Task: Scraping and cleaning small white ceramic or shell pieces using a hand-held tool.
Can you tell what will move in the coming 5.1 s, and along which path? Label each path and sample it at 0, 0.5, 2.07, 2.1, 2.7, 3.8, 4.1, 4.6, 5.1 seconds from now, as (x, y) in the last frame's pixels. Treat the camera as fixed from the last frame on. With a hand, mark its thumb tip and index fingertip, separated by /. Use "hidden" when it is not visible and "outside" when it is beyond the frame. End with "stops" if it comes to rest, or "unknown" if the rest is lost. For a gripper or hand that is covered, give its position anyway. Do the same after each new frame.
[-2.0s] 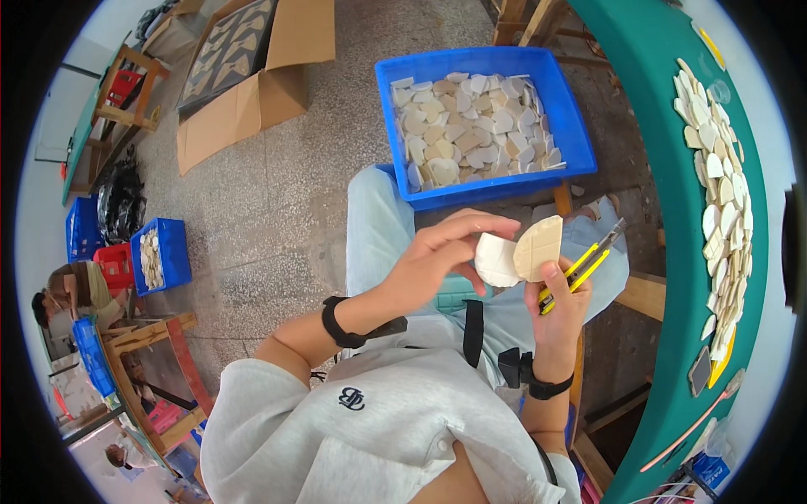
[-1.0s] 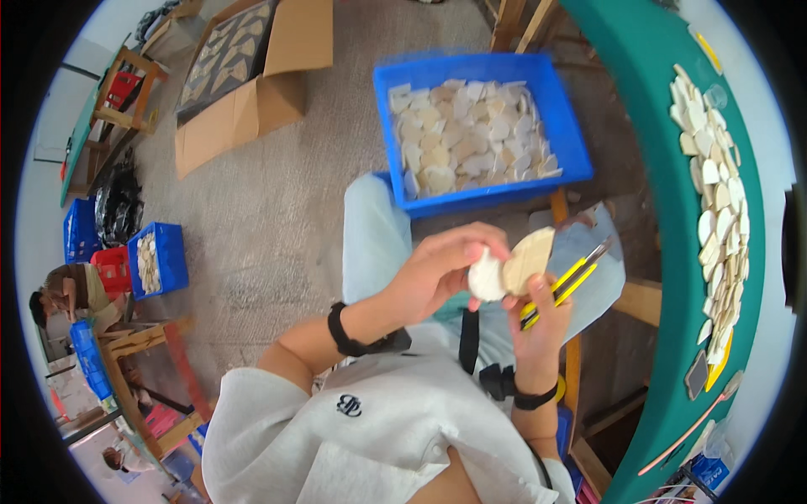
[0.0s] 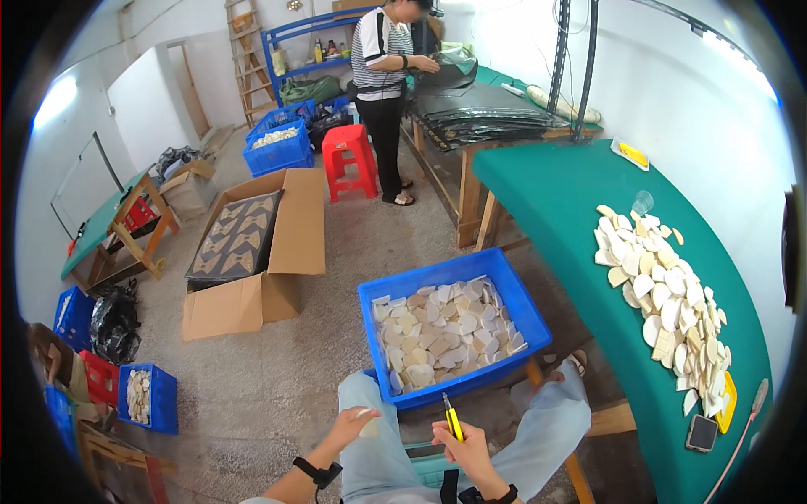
yellow utility knife: (453, 421) (455, 422) (478, 442) (473, 443) (459, 445) (454, 446) (453, 445) (479, 431) (451, 445)
white half-round piece: (364, 413) (356, 420) (427, 423) (426, 426) (426, 433) (423, 437) (423, 437) (407, 434) (417, 431)
beige half-round piece: (369, 428) (361, 434) (353, 425) stops
left hand: (375, 414)/(380, 418) (365, 422)/(364, 418) (431, 422)/(434, 427) (436, 428)/(437, 428) (442, 438)/(439, 430) (438, 438)/(432, 438) (437, 436)/(430, 438) (410, 411)/(411, 433) (432, 445)/(424, 432)
right hand: (437, 431)/(435, 427) (440, 434)/(436, 430) (478, 444)/(480, 427) (475, 448)/(479, 429) (458, 454)/(462, 430) (455, 456)/(456, 435) (455, 454)/(457, 433) (479, 437)/(479, 424) (451, 454)/(453, 434)

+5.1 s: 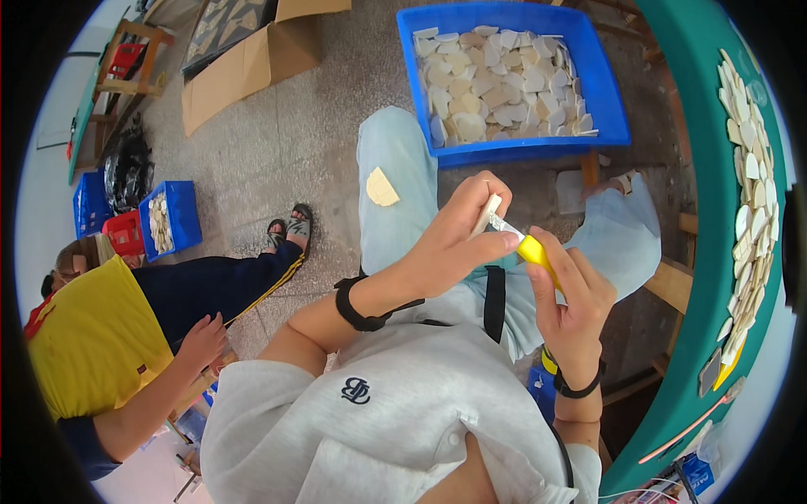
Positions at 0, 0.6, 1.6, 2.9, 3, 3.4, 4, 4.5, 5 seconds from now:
yellow utility knife: (532, 251) (528, 248) (522, 236) (753, 320) (752, 308) (596, 243) (508, 227) (548, 228) (541, 242)
white half-round piece: (485, 215) (486, 220) (481, 215) (775, 288) (778, 287) hidden hidden hidden hidden
beige half-round piece: (381, 188) (381, 188) (381, 188) (381, 188) (381, 188) (381, 188) (452, 200) (494, 208) (454, 208)
left hand: (506, 246)/(496, 219) (509, 233)/(495, 225) (504, 218)/(490, 228) (445, 165)/(446, 151) (423, 157)/(419, 140) (384, 161)/(359, 144) (477, 205)/(456, 167) (499, 190)/(526, 205) (466, 173)/(472, 208)
right hand: (527, 264)/(540, 233) (524, 266)/(539, 233) (525, 255)/(537, 226) (764, 308)/(757, 297) (754, 294)/(749, 282) (583, 249)/(579, 231) (484, 238)/(492, 219) (519, 233)/(515, 225) (524, 252)/(530, 234)

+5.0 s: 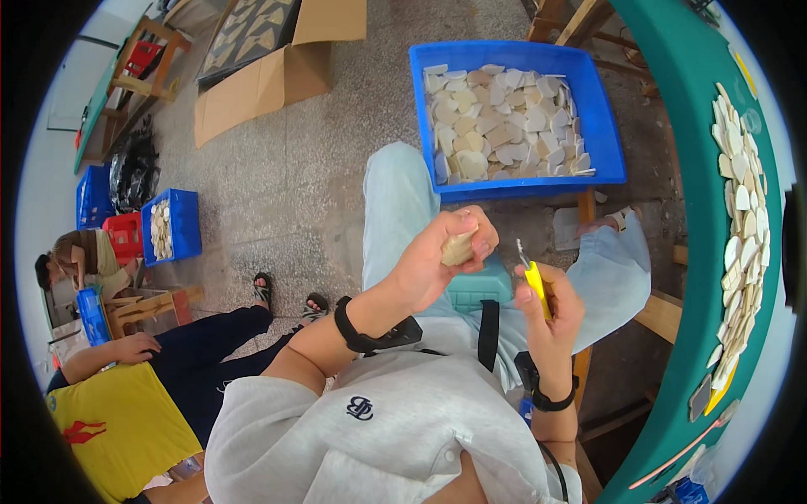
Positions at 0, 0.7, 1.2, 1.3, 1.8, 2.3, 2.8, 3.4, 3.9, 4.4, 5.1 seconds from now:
yellow utility knife: (535, 278) (520, 284) (514, 281) (513, 281) (511, 278) (567, 258) (547, 267) (535, 269) (516, 259) (529, 269) (753, 333)
beige half-round piece: (458, 247) (477, 257) (471, 259) (470, 259) (468, 260) (458, 256) (456, 255) (446, 244) (428, 225) (431, 236) (758, 305)
left hand: (469, 215)/(473, 247) (504, 269)/(488, 256) (506, 268)/(480, 260) (506, 264)/(479, 261) (499, 259)/(476, 265) (454, 211)/(462, 260) (461, 201)/(459, 259) (447, 209)/(453, 245) (434, 195)/(437, 216) (428, 191)/(428, 234) (509, 240)/(522, 220)
right hand: (518, 288)/(525, 271) (512, 296)/(526, 261) (510, 297)/(521, 261) (510, 294)/(520, 261) (508, 291)/(520, 259) (561, 270)/(567, 247) (545, 278)/(546, 258) (527, 279)/(540, 254) (509, 271)/(525, 242) (516, 281)/(530, 256) (753, 319)/(756, 309)

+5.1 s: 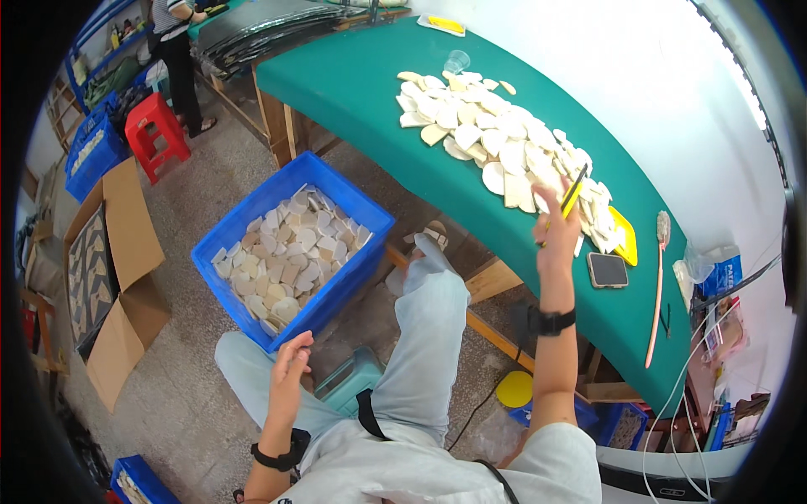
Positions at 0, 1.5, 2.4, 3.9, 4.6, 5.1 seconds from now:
yellow utility knife: (571, 195) (426, 304) (340, 348) (324, 376) (324, 368) (321, 378)
beige half-round piece: hidden (289, 268) (313, 347) (285, 383) stops
left hand: (305, 355)/(307, 334) (282, 270)/(282, 261) (309, 374)/(303, 334) (303, 378)/(296, 372) (302, 376)/(293, 373) (301, 377)/(292, 378)
right hand: (555, 191)/(557, 180) (423, 294)/(421, 287) (333, 347)/(320, 362) (330, 384)/(316, 359) (328, 379)/(317, 354) (331, 387)/(315, 363)

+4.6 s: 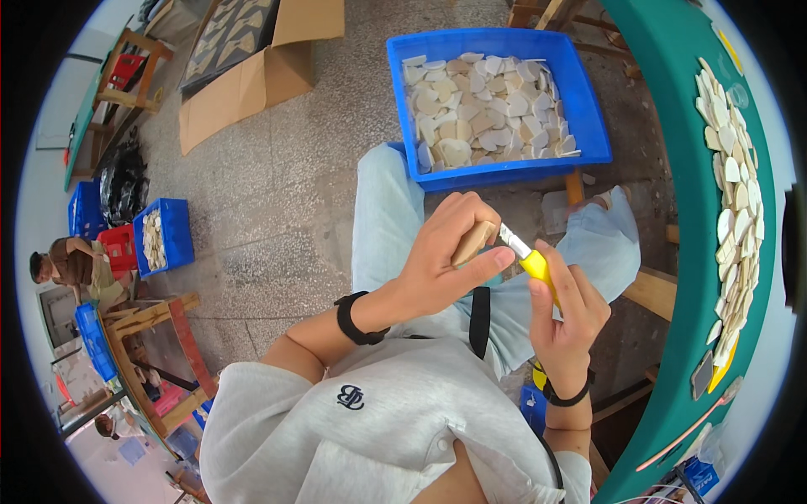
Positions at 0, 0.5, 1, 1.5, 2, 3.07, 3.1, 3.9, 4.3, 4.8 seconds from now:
yellow utility knife: (535, 265) (520, 271) (522, 258) (551, 253) (522, 269) (545, 247) (549, 245) (747, 304) (610, 257) (618, 275)
beige half-round piece: (474, 242) (469, 249) (466, 244) (458, 244) (475, 239) (482, 226) (482, 226) hidden hidden hidden
left hand: (508, 256)/(492, 242) (504, 256)/(485, 245) (501, 245)/(479, 246) (465, 210)/(464, 250) (507, 251)/(490, 244) (494, 228)/(479, 247) (490, 224)/(478, 246) (538, 206)/(543, 203) (464, 149)/(476, 128) (479, 138)/(477, 124)
right hand: (525, 277)/(542, 245) (518, 287)/(530, 251) (522, 273)/(536, 240) (548, 261)/(556, 233) (519, 283)/(532, 250) (533, 264)/(545, 236) (538, 261)/(550, 234) (749, 290)/(748, 280) (614, 259)/(620, 245) (621, 262)/(624, 254)

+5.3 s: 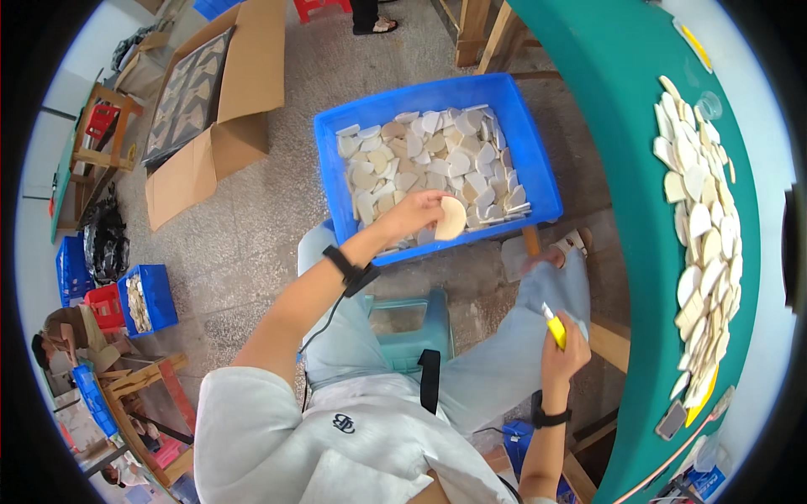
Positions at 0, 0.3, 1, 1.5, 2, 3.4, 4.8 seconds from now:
yellow utility knife: (556, 329) (511, 367) (415, 442) (429, 419) (426, 413) (437, 400) (567, 353)
beige rounded piece: (450, 218) (439, 344) (392, 398) (377, 399) (381, 397) (427, 371) hidden
left hand: (445, 215)/(452, 205) (432, 350)/(451, 316) (395, 408)/(404, 407) (405, 430)/(395, 397) (404, 419)/(394, 394) (390, 388)/(448, 338) (446, 212)/(443, 198)
right hand: (559, 321)/(562, 314) (482, 362)/(488, 345) (394, 420)/(411, 413) (415, 425)/(430, 399) (420, 421)/(430, 400) (418, 396)/(444, 365) (567, 334)/(572, 328)

